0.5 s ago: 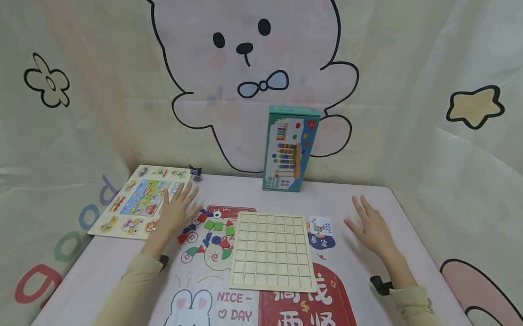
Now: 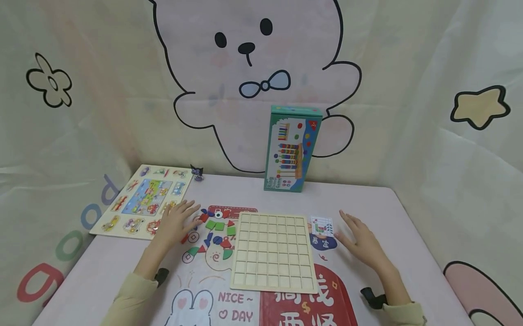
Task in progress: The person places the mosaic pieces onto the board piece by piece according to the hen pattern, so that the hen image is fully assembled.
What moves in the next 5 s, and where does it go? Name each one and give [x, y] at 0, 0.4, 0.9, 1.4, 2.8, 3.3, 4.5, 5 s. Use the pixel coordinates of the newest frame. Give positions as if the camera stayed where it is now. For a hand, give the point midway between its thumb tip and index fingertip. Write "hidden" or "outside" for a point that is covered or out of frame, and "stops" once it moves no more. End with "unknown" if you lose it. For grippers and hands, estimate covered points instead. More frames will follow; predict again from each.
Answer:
red triangle mosaic piece: [202, 249] [202, 249] [202, 249] [202, 248] [229, 242] [236, 237] [244, 235] [245, 235]
left hand: [202, 215] [202, 231] [205, 248] [206, 251] [232, 243] [241, 239] [249, 234] [250, 233]
right hand: [343, 226] [327, 240] [314, 254] stops

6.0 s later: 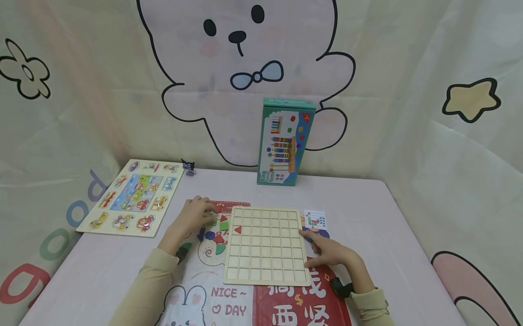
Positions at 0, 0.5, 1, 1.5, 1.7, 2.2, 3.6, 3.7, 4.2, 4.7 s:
red trapezoid mosaic piece: hidden [211, 208] [219, 207] [220, 208] [221, 209] [228, 211] [243, 218] stops
left hand: [220, 217] [219, 211] [223, 210] [224, 210] [225, 210] [233, 213] [248, 219] [248, 219] [250, 220] [251, 222]

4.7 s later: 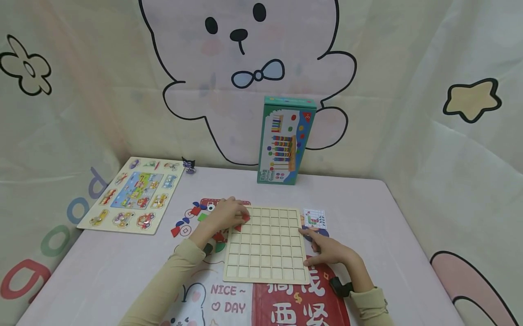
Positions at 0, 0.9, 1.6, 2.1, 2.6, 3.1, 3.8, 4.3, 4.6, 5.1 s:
white eye mosaic piece with black dot: hidden hidden hidden hidden [211, 207] [210, 208] [213, 208] [220, 213] [228, 216] [236, 222]
left hand: [251, 220] [251, 218] [249, 219] [234, 214] [220, 210] [217, 209] [219, 210] [227, 215] [234, 218] [243, 224]

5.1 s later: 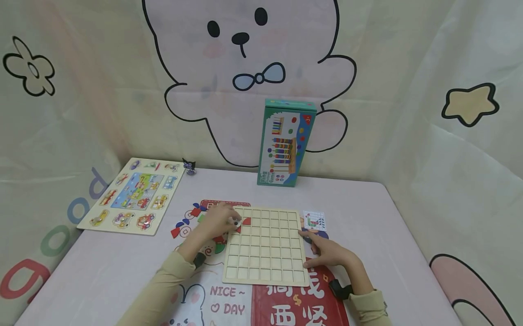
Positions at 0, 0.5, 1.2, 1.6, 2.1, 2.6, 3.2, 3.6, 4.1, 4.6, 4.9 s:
white eye mosaic piece with black dot: [236, 223] [243, 226] [246, 229] stops
left hand: [243, 225] [250, 229] [252, 231] [252, 232] [246, 230] [231, 227] [212, 222] [207, 220] [207, 220] [211, 220] [217, 222]

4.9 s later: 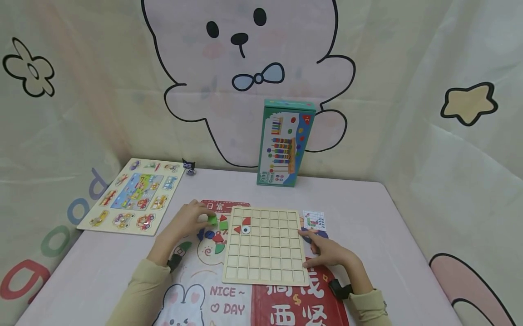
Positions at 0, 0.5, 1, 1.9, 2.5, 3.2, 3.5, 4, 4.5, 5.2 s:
green square mosaic piece: [212, 219] [227, 225] [237, 228] [246, 239] stops
left hand: [217, 222] [231, 226] [242, 230] [251, 241] [251, 241] [238, 241] [232, 241] [224, 242] [214, 243] [202, 242]

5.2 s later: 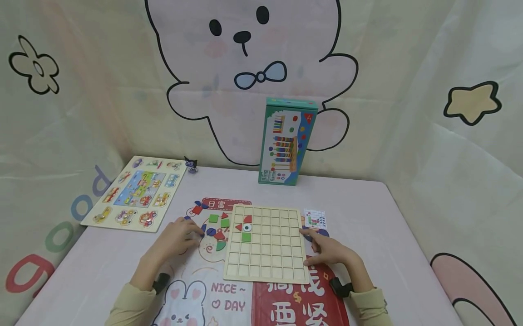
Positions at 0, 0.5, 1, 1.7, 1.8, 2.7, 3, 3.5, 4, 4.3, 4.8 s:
green square mosaic piece: [213, 218] [213, 218] [213, 218] [214, 218] [214, 218] [223, 222] [228, 227] [236, 235] [242, 245] [244, 247] [245, 248]
left hand: [203, 240] [197, 233] [204, 228] [216, 221] [217, 221] [226, 223] [231, 228] [239, 236] [246, 246] [248, 249] [249, 249]

